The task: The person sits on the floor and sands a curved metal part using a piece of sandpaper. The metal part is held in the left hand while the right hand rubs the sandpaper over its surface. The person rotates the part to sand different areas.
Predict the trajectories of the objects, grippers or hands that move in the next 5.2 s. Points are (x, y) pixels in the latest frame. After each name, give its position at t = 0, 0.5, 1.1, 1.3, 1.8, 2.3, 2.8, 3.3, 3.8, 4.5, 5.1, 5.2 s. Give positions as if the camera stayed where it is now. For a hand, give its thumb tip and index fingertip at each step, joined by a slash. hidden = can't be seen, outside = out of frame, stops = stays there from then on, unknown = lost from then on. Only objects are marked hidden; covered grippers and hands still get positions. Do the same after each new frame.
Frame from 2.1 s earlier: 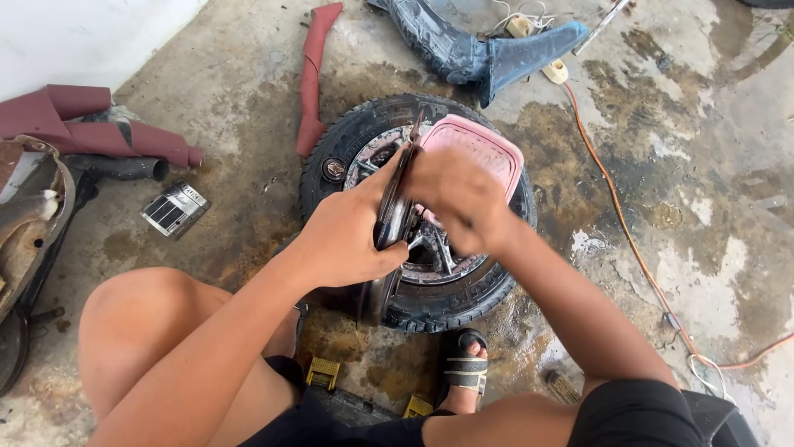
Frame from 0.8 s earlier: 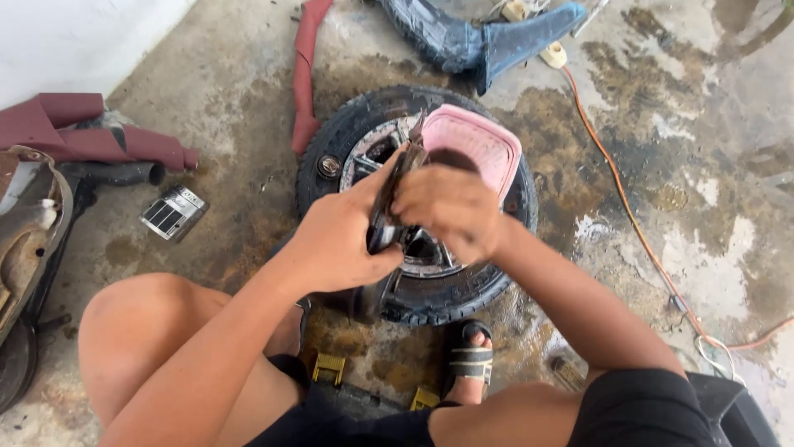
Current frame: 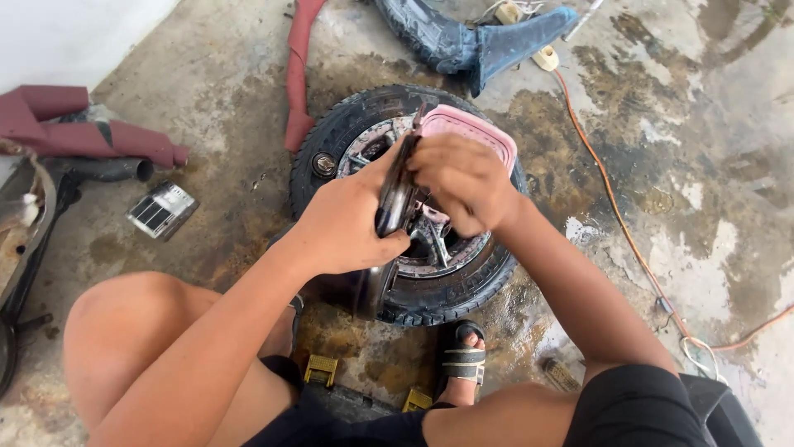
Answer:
small folded piece of sandpaper: hidden hidden (423, 193) (430, 192) (447, 191) (430, 158) (433, 186) (436, 217) (440, 250) (449, 188) (443, 188) (439, 243)
left hand: (400, 235)/(410, 130) (405, 241)/(417, 134) (398, 234)/(407, 128) (399, 235)/(405, 130) (403, 231)/(406, 134) (399, 259)/(407, 155) (392, 259)/(405, 153) (400, 255)/(410, 147) (398, 244)/(405, 138) (390, 249)/(405, 144) (394, 249)/(404, 143) (396, 251)/(404, 145)
right hand: (438, 192)/(417, 183) (437, 233)/(410, 221) (427, 193)/(409, 187) (431, 203)/(402, 189) (424, 182)/(408, 177) (446, 155)/(432, 161) (427, 230)/(403, 230) (433, 231)/(408, 229) (414, 223)/(397, 220) (442, 173)/(408, 159) (443, 162)/(412, 156) (415, 236)/(397, 212)

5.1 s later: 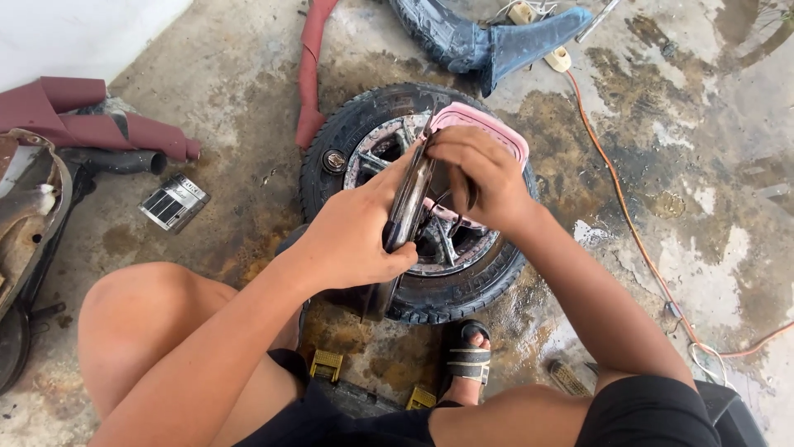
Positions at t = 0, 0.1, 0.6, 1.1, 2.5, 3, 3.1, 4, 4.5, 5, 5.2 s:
dark curved metal part: (398, 228) (394, 229) (393, 224) (398, 227) (397, 224) (395, 227) (390, 225) (397, 229) (396, 225) (398, 240) (392, 247)
small folded piece of sandpaper: (460, 186) (456, 242) (451, 227) (460, 217) (457, 200) (453, 210) (447, 238) (466, 174) (468, 185) (451, 242) (451, 269)
left hand: (410, 246)/(423, 140) (411, 248)/(423, 142) (408, 242)/(418, 137) (407, 245)/(426, 141) (406, 241)/(423, 134) (404, 244)/(422, 139) (405, 245)/(420, 140) (411, 245)/(428, 152) (425, 242)/(421, 156) (391, 191)/(419, 131) (392, 187)/(417, 132)
right hand: (461, 160)/(430, 153) (432, 234)/(413, 210) (452, 187)/(414, 198) (455, 182)/(425, 189) (447, 212)/(425, 168) (442, 178)/(423, 180) (427, 219)/(408, 205) (456, 154)/(439, 152) (442, 175)/(437, 158) (429, 203)/(408, 199) (435, 282)/(399, 239)

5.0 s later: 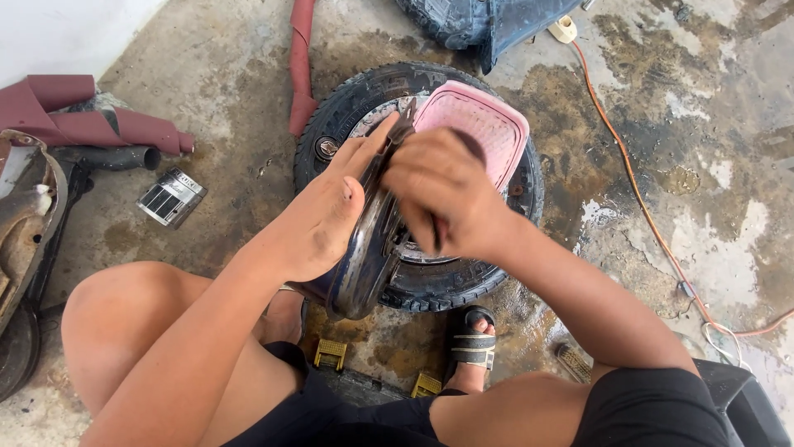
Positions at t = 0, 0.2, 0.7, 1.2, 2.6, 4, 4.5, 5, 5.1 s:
dark curved metal part: (372, 231) (368, 239) (370, 234) (363, 244) stops
small folded piece of sandpaper: (434, 231) (433, 259) (434, 241) (420, 257) (440, 245) (441, 182) (444, 186) (443, 197) (441, 204)
left hand: (354, 180)/(395, 113) (358, 174)/(394, 114) (369, 170)/(394, 111) (367, 174)/(390, 109) (372, 189)/(395, 120) (372, 174)/(387, 110) (367, 178)/(388, 113) (374, 183)/(395, 119) (375, 184)/(396, 119)
right hand: (409, 190)/(386, 187) (414, 274)/(380, 230) (408, 253)/(376, 203) (389, 232)/(376, 214) (411, 236)/(387, 219) (413, 150)/(394, 154) (417, 156)/(401, 153) (416, 172)/(404, 168) (412, 186)/(402, 177)

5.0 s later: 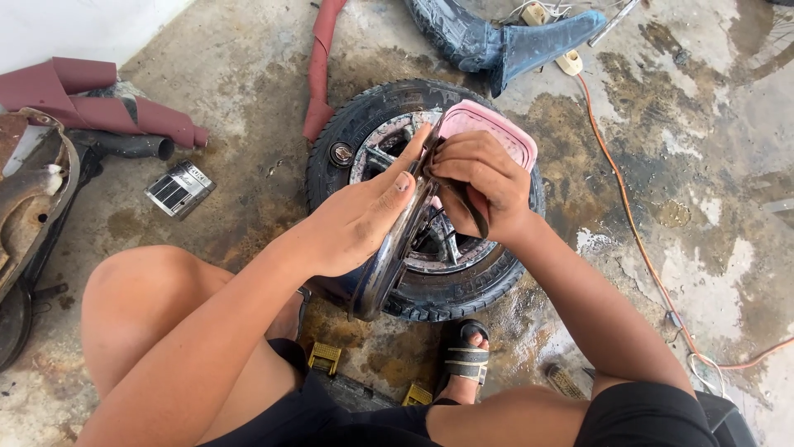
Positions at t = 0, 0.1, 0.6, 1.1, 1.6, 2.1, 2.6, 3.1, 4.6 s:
small folded piece of sandpaper: (466, 202) (465, 208) (465, 195) (469, 221) (459, 214) (466, 233) (452, 256) (465, 203) (465, 147)
left hand: (412, 181)/(427, 126) (412, 182)/(427, 127) (415, 185)/(422, 122) (415, 183)/(424, 122) (407, 168)/(414, 115) (411, 176)/(422, 121) (401, 170)/(415, 114) (398, 168)/(418, 121) (411, 174)/(420, 117)
right hand: (443, 176)/(432, 172) (440, 189)/(430, 180) (440, 175)/(429, 168) (454, 174)/(414, 196) (448, 184)/(418, 184) (462, 189)/(421, 206) (430, 223)/(396, 227) (445, 169)/(414, 167) (455, 152)/(431, 138)

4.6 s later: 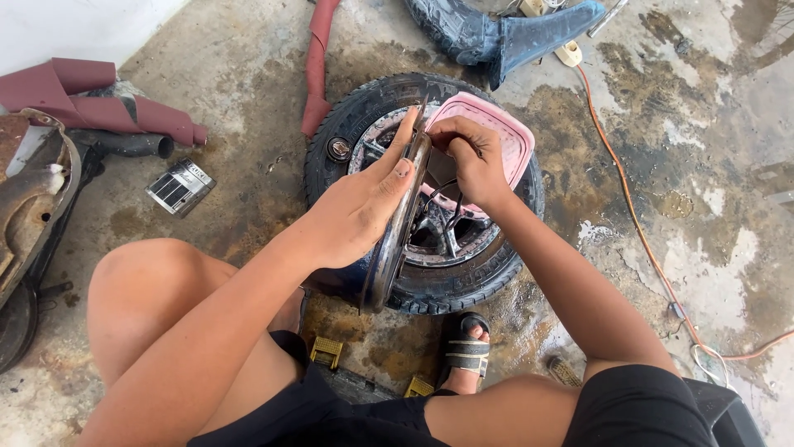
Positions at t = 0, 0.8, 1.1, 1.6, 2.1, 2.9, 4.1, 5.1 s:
dark curved metal part: (388, 231) (384, 238) (384, 239) (380, 237) (384, 241) (379, 248) (386, 241) (376, 247)
small folded piece of sandpaper: (462, 142) (456, 225) (452, 149) (462, 171) (460, 215) (443, 254) (473, 180) (448, 239)
left hand: (405, 167)/(413, 112) (397, 176)/(411, 122) (399, 181)/(412, 122) (400, 180)/(412, 120) (406, 186)/(416, 124) (406, 178)/(422, 121) (411, 179)/(425, 119) (399, 174)/(414, 115)
right hand: (451, 147)/(427, 133) (439, 200)/(403, 196) (458, 150)/(430, 140) (455, 159)/(424, 159) (437, 184)/(411, 184) (423, 245)/(403, 231) (459, 163)/(437, 150) (439, 200)/(411, 221)

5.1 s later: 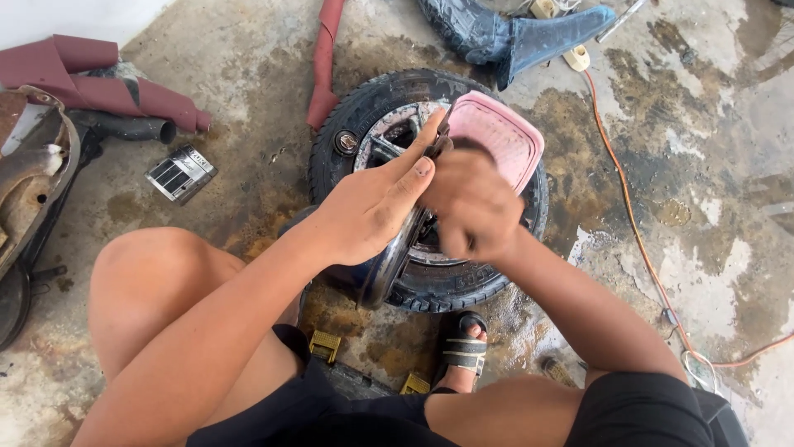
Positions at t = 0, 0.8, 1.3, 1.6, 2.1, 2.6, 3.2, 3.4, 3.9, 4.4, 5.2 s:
dark curved metal part: (396, 242) (392, 250) (394, 239) (391, 249) (404, 230) (411, 222) (402, 224) (415, 216) (415, 199) (407, 227) (395, 223)
small folded piece of sandpaper: (468, 237) (476, 203) (480, 182) (477, 171) (472, 154) (468, 139) (466, 139) (466, 139) (466, 141) (466, 143) (455, 138)
left hand: (428, 169)/(439, 110) (426, 168)/(442, 113) (425, 169)/(437, 112) (417, 170)/(442, 116) (420, 177)/(456, 110) (405, 186)/(455, 135) (373, 192)/(426, 156) (397, 183)/(438, 150) (406, 176)/(445, 108) (435, 164)/(442, 110) (419, 154)/(428, 103)
right hand: (461, 198)/(431, 218) (425, 266)/(403, 240) (475, 154)/(440, 161) (426, 264)/(403, 264) (444, 212)/(412, 212) (474, 147)/(451, 139) (450, 198)/(424, 207) (470, 142)/(444, 134) (406, 257)/(377, 265) (479, 139)/(455, 140) (469, 139)/(441, 136)

